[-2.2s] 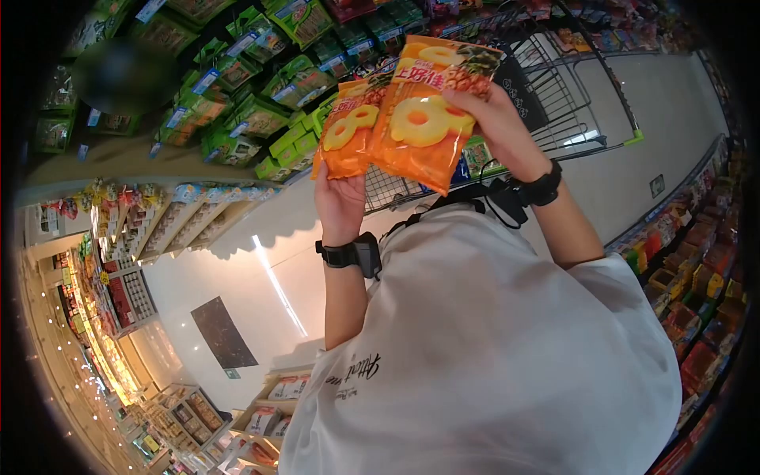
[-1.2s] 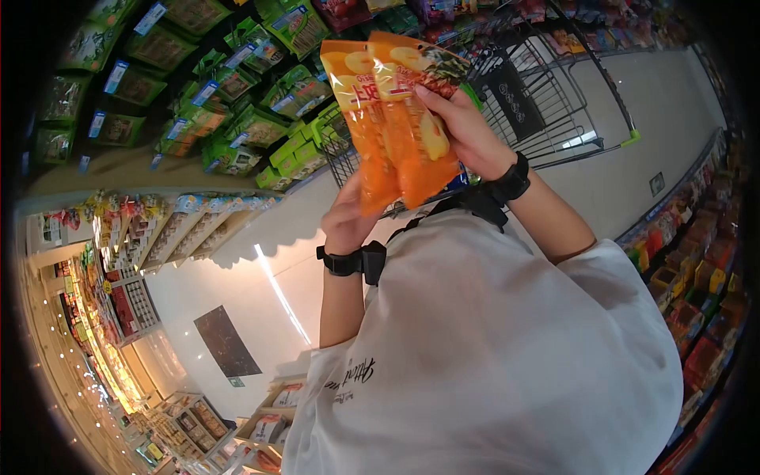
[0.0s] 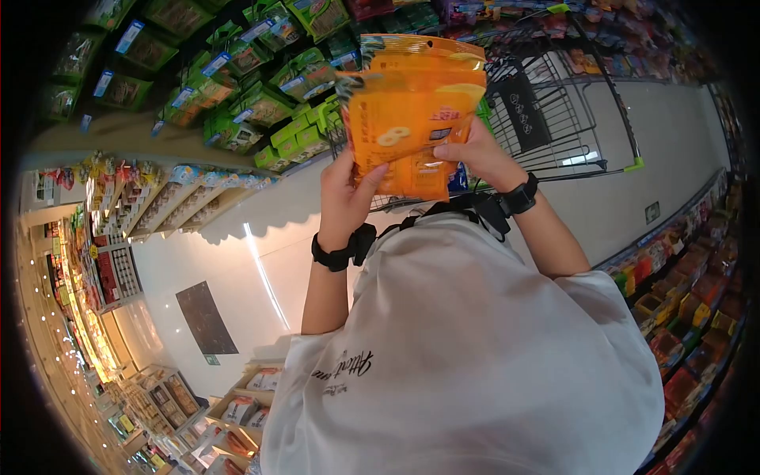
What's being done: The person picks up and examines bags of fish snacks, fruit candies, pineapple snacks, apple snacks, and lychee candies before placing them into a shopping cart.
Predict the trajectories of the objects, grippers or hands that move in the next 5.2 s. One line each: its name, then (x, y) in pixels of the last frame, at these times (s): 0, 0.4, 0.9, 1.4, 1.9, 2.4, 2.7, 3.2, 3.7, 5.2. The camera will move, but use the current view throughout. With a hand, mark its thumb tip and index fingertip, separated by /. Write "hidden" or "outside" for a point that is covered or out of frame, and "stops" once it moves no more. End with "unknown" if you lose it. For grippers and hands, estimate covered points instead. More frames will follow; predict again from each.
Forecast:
orange pineapple candy bag: (410, 121) (320, 119) (321, 118) (342, 144) (346, 155) (363, 144) (372, 150) (354, 142) (325, 158) (390, 137)
orange pineapple candy bag: (422, 65) (453, 97) (407, 111) (404, 124) (421, 123) (422, 125) (416, 127) (405, 122) (355, 115) (386, 123)
left hand: (387, 169)/(374, 141) (313, 158)/(309, 146) (345, 162)/(339, 145) (361, 163)/(357, 147) (345, 162)/(345, 150) (353, 159)/(351, 139) (362, 152)/(370, 144) (376, 171)/(371, 148) (316, 172)/(304, 161) (374, 133)/(365, 140)
right hand: (432, 147)/(428, 114) (458, 122)/(453, 100) (419, 129)/(413, 105) (417, 120)/(410, 108) (444, 106)/(426, 105) (433, 101)/(412, 106) (424, 100)/(405, 112) (415, 118)/(396, 121) (402, 107)/(374, 144) (396, 117)/(400, 117)

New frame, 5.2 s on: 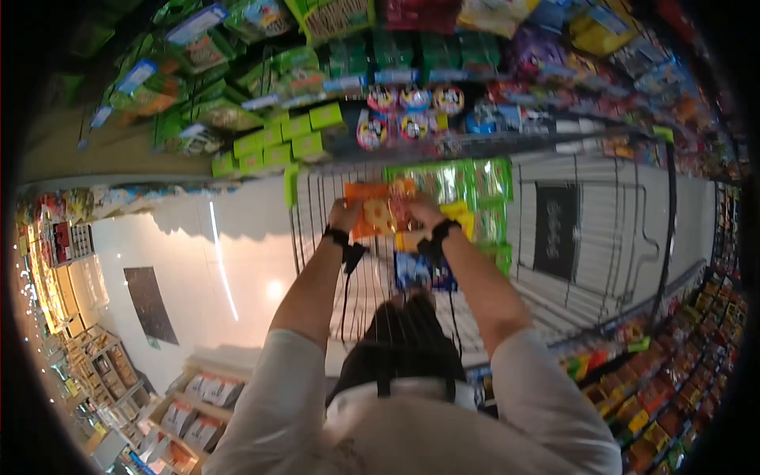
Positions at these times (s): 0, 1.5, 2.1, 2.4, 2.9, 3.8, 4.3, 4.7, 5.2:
orange pineapple candy bag: (380, 215) (466, 190) (466, 190) (466, 190) (466, 190) hidden hidden hidden hidden
green apple candy bag: hidden hidden hidden hidden hidden (668, 380) (686, 380) (677, 374) (681, 371)
left hand: (360, 200)/(346, 199) (471, 170)/(439, 120) unknown

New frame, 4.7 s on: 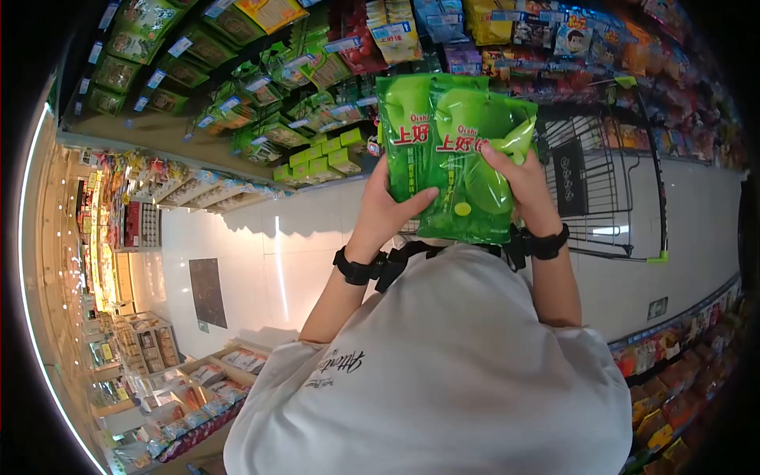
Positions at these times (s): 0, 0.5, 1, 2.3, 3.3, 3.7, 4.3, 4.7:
green apple candy bag: (477, 166) (471, 158) (521, 160) (511, 211) (501, 160) (534, 184) (489, 182) (503, 185)
green apple candy bag: (406, 148) (400, 142) (423, 144) (457, 192) (456, 154) (498, 172) (443, 159) (438, 153)
left hand: (435, 197)/(416, 154) (422, 194)/(413, 163) (394, 180)/(395, 162) (428, 200)/(432, 187) (450, 206)/(429, 150) (477, 248)/(473, 163) (449, 210)/(437, 167) (451, 216)/(430, 154)
right hand: (486, 151)/(483, 142) (487, 144)/(484, 138) (532, 139)/(525, 136) (502, 161)/(504, 148) (473, 175)/(472, 138) (500, 185)/(479, 150) (472, 177)/(470, 152) (469, 196)/(456, 150)

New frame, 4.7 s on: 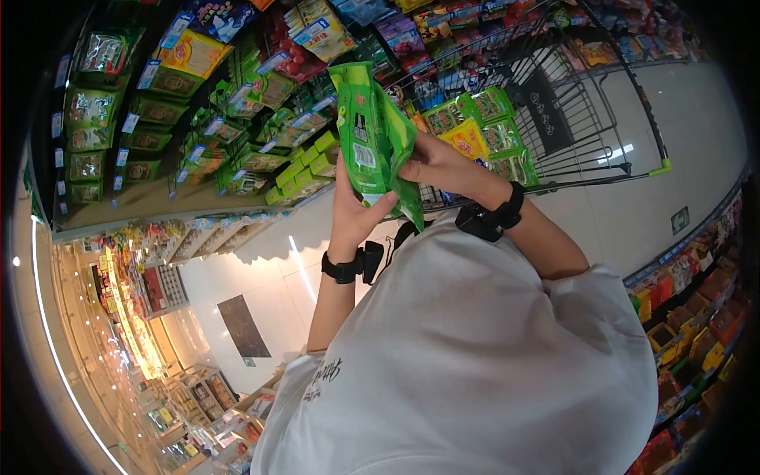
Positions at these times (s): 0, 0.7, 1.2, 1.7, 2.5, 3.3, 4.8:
green apple candy bag: (400, 148) (393, 129) (396, 129) (380, 141) (416, 114) (412, 130) (377, 192)
green apple candy bag: (362, 137) (347, 132) (358, 133) (345, 127) (327, 161) (348, 158) (371, 183)
left hand: (396, 193)/(357, 140) (383, 182)/(341, 144) (387, 183)/(350, 146) (390, 189)/(348, 146) (338, 191)/(325, 180) (390, 199)/(368, 173) (361, 219)/(350, 194)
right hand: (396, 169)/(379, 127) (401, 147)/(381, 134) (388, 151)/(373, 135) (388, 153)/(378, 137) (416, 143)/(416, 116) (415, 150)/(412, 118) (381, 167)/(366, 180)

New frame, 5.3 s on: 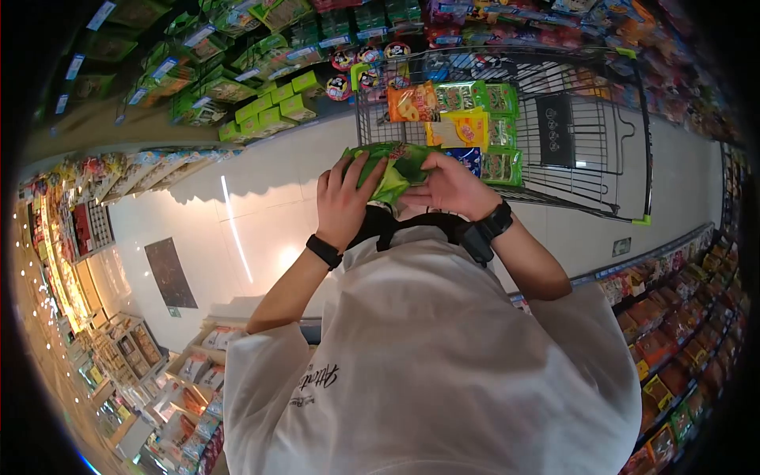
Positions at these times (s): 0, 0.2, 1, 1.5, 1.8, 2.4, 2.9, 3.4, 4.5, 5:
green apple candy bag: (398, 184) (381, 177) hidden hidden hidden hidden hidden hidden hidden hidden
green apple candy bag: (386, 164) (381, 161) (436, 159) (413, 144) (425, 140) (425, 140) (425, 140) (425, 140) hidden hidden
red lychee candy bag: hidden hidden hidden hidden hidden outside outside outside (515, 117) (545, 151)
red lychee candy bag: hidden hidden hidden hidden hidden hidden hidden hidden (504, 118) (496, 193)
left hand: (365, 186)/(382, 161) (353, 176)/(370, 153) (389, 127)/(413, 133) (405, 126)/(392, 127) (397, 108)/(386, 108) (372, 182)/(356, 167) (422, 80)/(401, 47) unknown
right hand: (424, 156)/(399, 165) (410, 154)/(391, 158) (464, 135)/(467, 138) (431, 129)/(433, 131) (456, 142)/(459, 146) (535, 198)/(535, 196) (612, 77)/(607, 74) unknown

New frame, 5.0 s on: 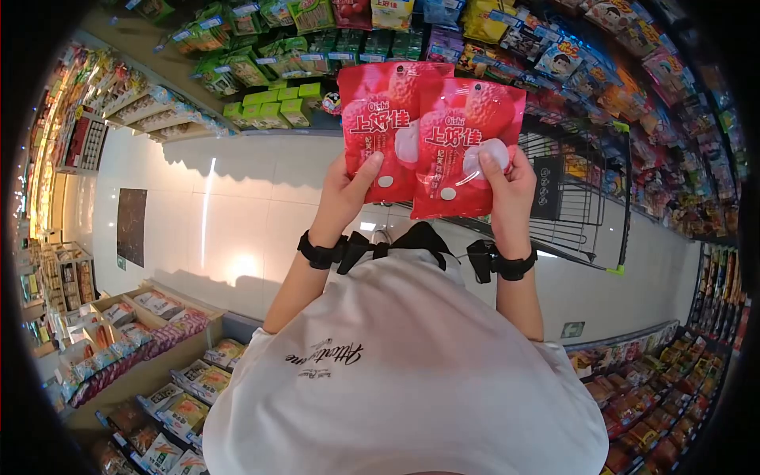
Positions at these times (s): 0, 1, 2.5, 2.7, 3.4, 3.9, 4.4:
red lychee candy bag: (465, 147) (462, 149) (426, 190) (430, 179) (422, 133) (420, 138) (409, 159)
red lychee candy bag: (382, 128) (376, 137) (324, 181) (336, 167) (305, 133) (350, 164) (344, 168)
left hand: (377, 158)/(384, 149) (387, 191)/(380, 162) (362, 195)/(355, 151) (357, 202)/(355, 167) (311, 156)/(312, 149) (335, 175)/(347, 158) (333, 180)/(350, 162)
right hand: (485, 154)/(488, 151) (449, 177)/(476, 153) (407, 204)/(406, 179) (402, 197)/(405, 178) (427, 158)/(434, 139) (398, 178)/(403, 152) (421, 185)/(405, 159)

